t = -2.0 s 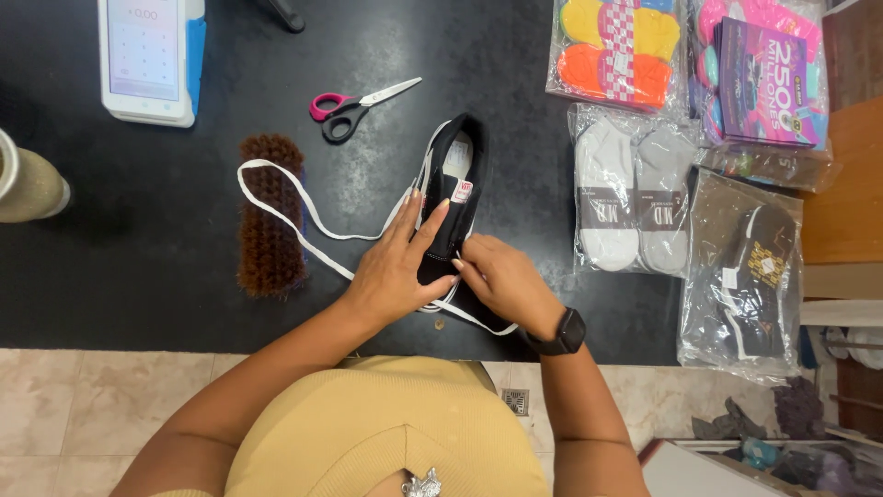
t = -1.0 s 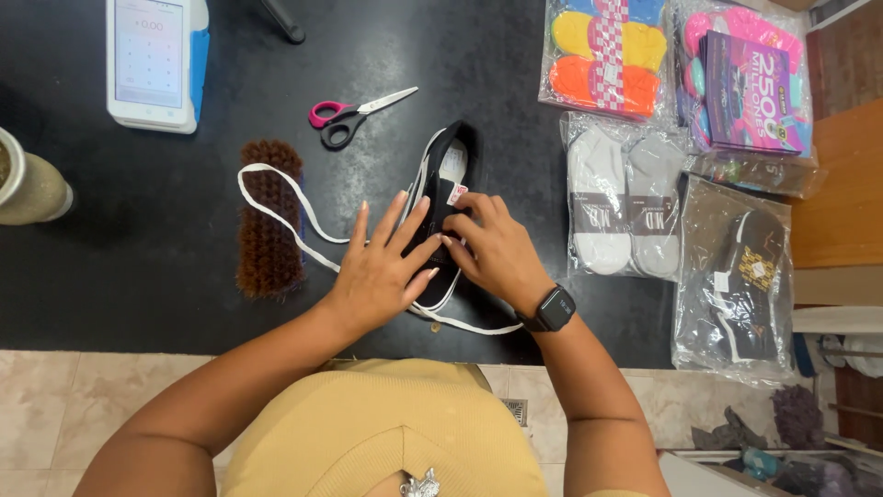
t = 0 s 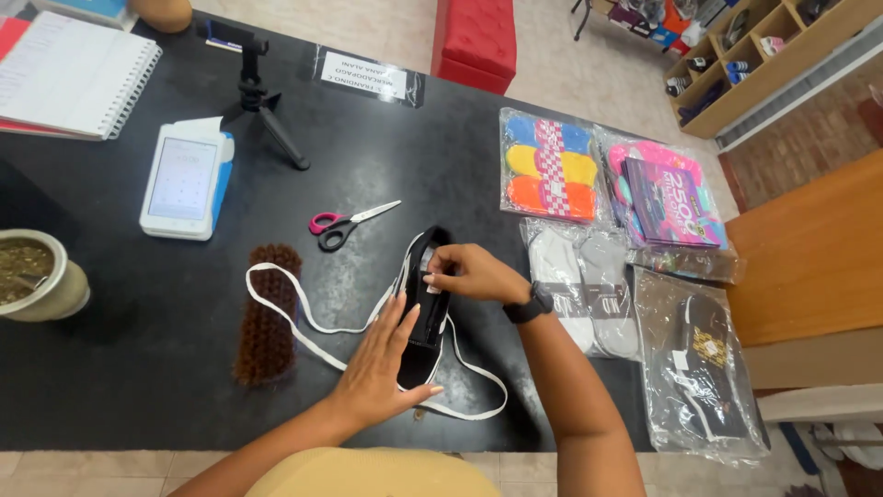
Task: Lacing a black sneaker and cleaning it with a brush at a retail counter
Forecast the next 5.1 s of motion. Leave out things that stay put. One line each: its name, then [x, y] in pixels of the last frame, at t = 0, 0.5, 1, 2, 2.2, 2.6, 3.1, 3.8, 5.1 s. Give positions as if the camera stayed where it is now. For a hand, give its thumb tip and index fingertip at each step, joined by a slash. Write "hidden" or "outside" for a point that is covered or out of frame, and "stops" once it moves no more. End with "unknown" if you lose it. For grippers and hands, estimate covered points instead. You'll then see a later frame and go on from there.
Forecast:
left hand: [437, 387]/[417, 307] [435, 386]/[410, 311] [437, 387]/[412, 315] [436, 385]/[424, 321] [435, 385]/[422, 320] [434, 374]/[419, 310] [413, 316]/[417, 269] [409, 309]/[406, 273] [418, 313]/[414, 273]
right hand: [424, 279]/[434, 280] [422, 280]/[432, 281] [415, 274]/[427, 277] [434, 271]/[434, 285] [429, 278]/[424, 272] [423, 287]/[417, 272] [416, 293]/[417, 276] [413, 294]/[409, 280] [419, 282]/[419, 276]

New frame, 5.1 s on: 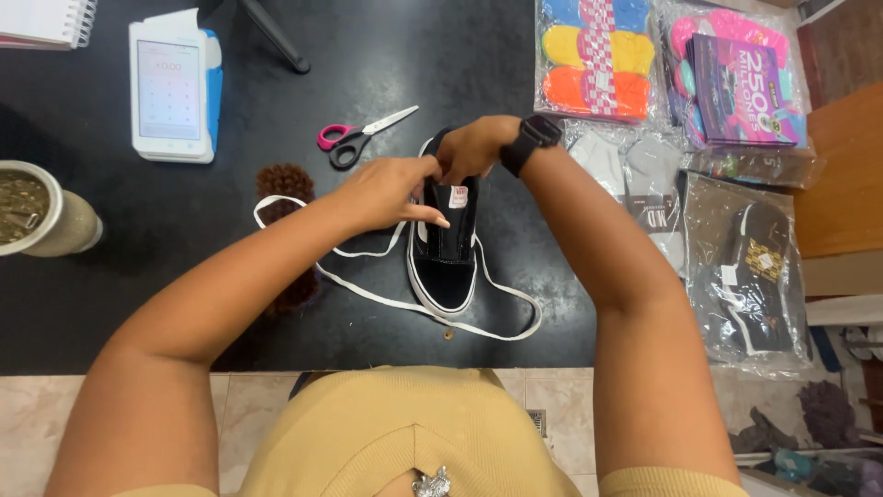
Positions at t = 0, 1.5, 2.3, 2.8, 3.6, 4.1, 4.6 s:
black sneaker with white sole: [444, 228] [436, 274] [435, 283] [428, 275] [437, 250] [438, 241] [465, 221]
tan shoe stuffing insert: hidden [434, 253] [464, 175] [503, 177] stops
left hand: [442, 226]/[436, 182] [477, 160]/[475, 179] [456, 163]/[450, 198] [449, 206]/[433, 203] [421, 227]/[420, 224] [406, 205]/[406, 203] [301, 316]/[225, 241]
right hand: [442, 192]/[443, 186] [449, 267]/[441, 237] [488, 205]/[476, 129] [518, 190]/[524, 145] [452, 317]/[480, 252] [443, 328]/[504, 267] [500, 281]/[540, 238]

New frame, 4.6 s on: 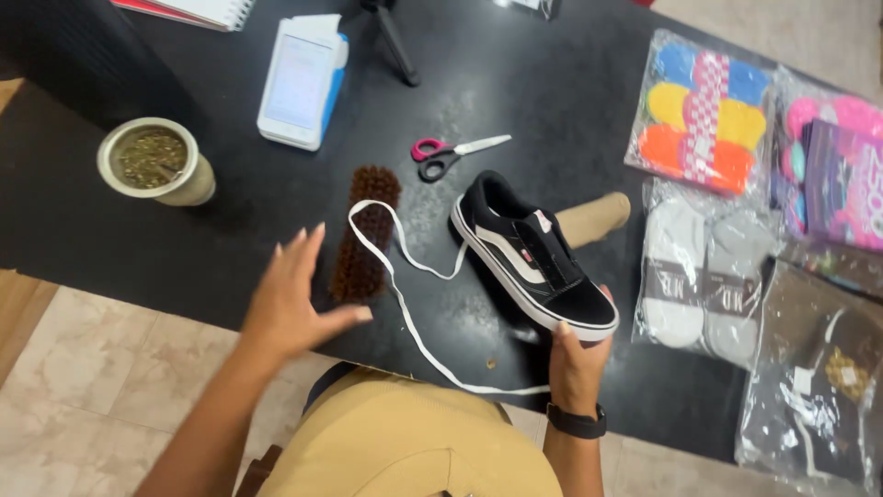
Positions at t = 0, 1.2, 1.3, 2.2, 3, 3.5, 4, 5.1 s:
black sneaker with white sole: [533, 257] [554, 245] [528, 262] [604, 247] [614, 231] [590, 209] [571, 195] [640, 213]
blue brush with brown bristles: [366, 235] [517, 129] [568, 222] [559, 246] [524, 260] [470, 265] [458, 283] [323, 249]
left hand: [363, 310]/[316, 226] [595, 217]/[600, 89] [688, 331]/[744, 260] [626, 311]/[646, 211] [580, 327]/[604, 237] [524, 326]/[528, 239] [542, 340]/[556, 287] [358, 274]/[314, 209]
right hand: [555, 324]/[605, 291] [648, 173]/[600, 134] [590, 151]/[616, 142] [690, 168]/[622, 137] [698, 176]/[651, 142] [689, 171]/[652, 138] [683, 183]/[655, 139] [788, 243]/[735, 159]

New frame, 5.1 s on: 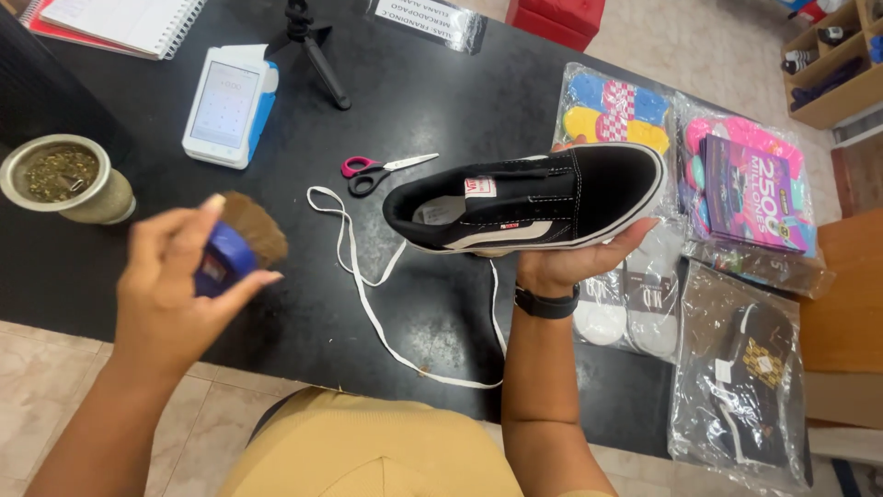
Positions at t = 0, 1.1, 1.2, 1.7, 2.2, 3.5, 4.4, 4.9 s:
black sneaker with white sole: [524, 200] [530, 282] [558, 322] [549, 380] [511, 341] [408, 338] stops
white shoelace: [366, 301] [366, 301] [366, 301] [351, 298] [271, 203] [312, 221] [384, 307] [357, 345]
blue brush with brown bristles: [232, 248] [216, 232] stops
left hand: [271, 275]/[216, 205] [226, 278]/[140, 227] [258, 284]/[228, 251] [386, 360]/[381, 353] [272, 224]/[282, 221] [407, 296]/[418, 297] [231, 344]/[213, 380] [23, 418]/[20, 466]
right hand: [650, 219]/[598, 148] [637, 279]/[568, 219] [661, 309]/[602, 250] [647, 354]/[589, 295] [608, 329]/[555, 279] [422, 298]/[416, 316] [530, 271]/[526, 292] [681, 260]/[659, 277]

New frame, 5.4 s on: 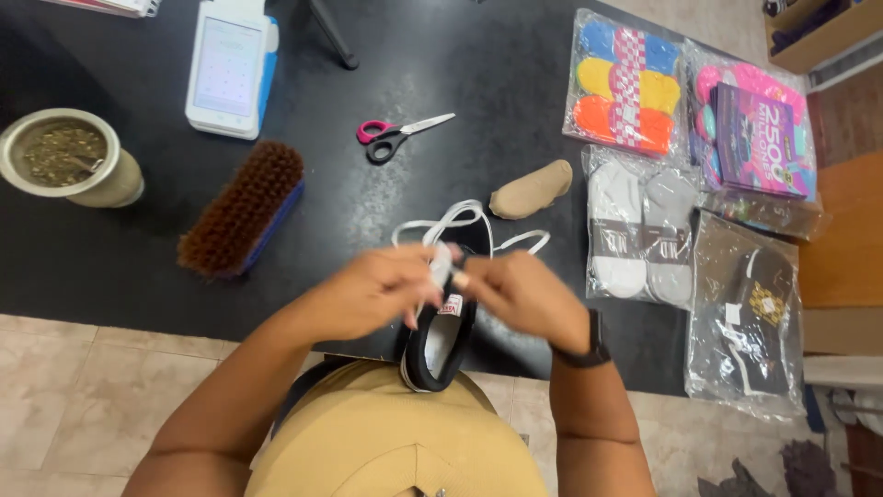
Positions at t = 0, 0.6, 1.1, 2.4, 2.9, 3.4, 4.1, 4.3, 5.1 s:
black sneaker with white sole: [446, 306] [446, 306] [446, 306] [449, 292] [448, 291] [448, 292] [450, 291] [451, 289] [457, 289]
white shoelace: [448, 224] [509, 241] [490, 164] [415, 142] [413, 141] [411, 140] [415, 153] [508, 213] [421, 224]
left hand: [430, 282]/[433, 297] [379, 177]/[388, 198] [441, 154]/[429, 165] [448, 233]/[446, 225] [446, 243]/[443, 236] [446, 246]/[441, 243] [453, 283]/[436, 244] [455, 283]/[432, 241] [383, 167]/[404, 158]
right hand: [463, 275]/[472, 293] [696, 309]/[678, 340] [593, 255]/[578, 249] [455, 258]/[467, 251] [456, 255]/[458, 247] [450, 256]/[454, 249] [546, 248]/[550, 246] [655, 255]/[659, 253] [599, 253]/[603, 235]

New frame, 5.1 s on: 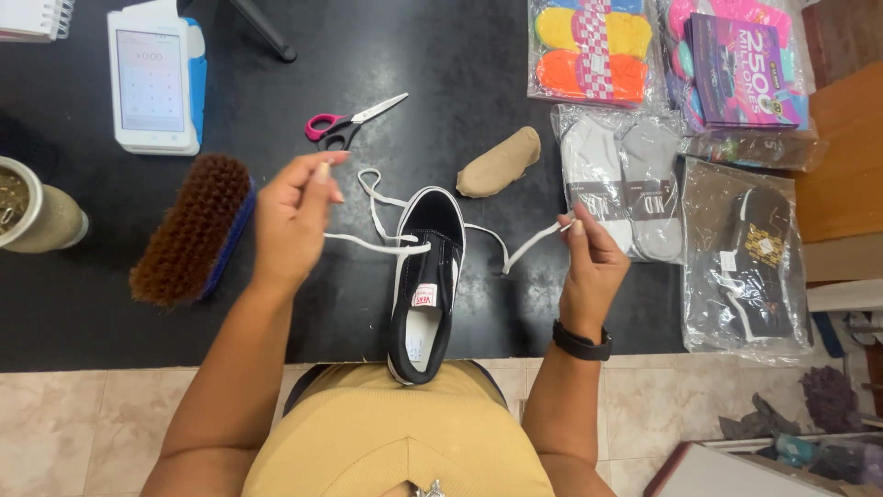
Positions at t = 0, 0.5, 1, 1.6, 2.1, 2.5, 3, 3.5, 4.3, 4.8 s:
black sneaker with white sole: [425, 284] [425, 281] [426, 284] [426, 283] [428, 284] [426, 285] [427, 285] [430, 286] [415, 265] [415, 265]
white shoelace: [379, 221] [369, 181] [371, 185] [373, 188] [375, 189] [374, 190] [374, 190] [376, 193] [379, 208] [352, 199]
left hand: [325, 168]/[346, 155] [427, 234]/[425, 229] [435, 250]/[432, 247] [441, 252]/[441, 249] [444, 249]/[438, 249] [444, 247]/[442, 249] [442, 247]/[441, 248] [439, 249]/[436, 256] [461, 396]/[466, 391] [420, 298]/[444, 260]
right hand: [574, 223]/[577, 204] [478, 239]/[484, 228] [456, 238]/[461, 220] [449, 241]/[448, 229] [449, 240]/[444, 231] [451, 241]/[450, 230] [454, 244]/[453, 233] [460, 250]/[439, 237] [467, 397]/[463, 386] [427, 318]/[424, 322]

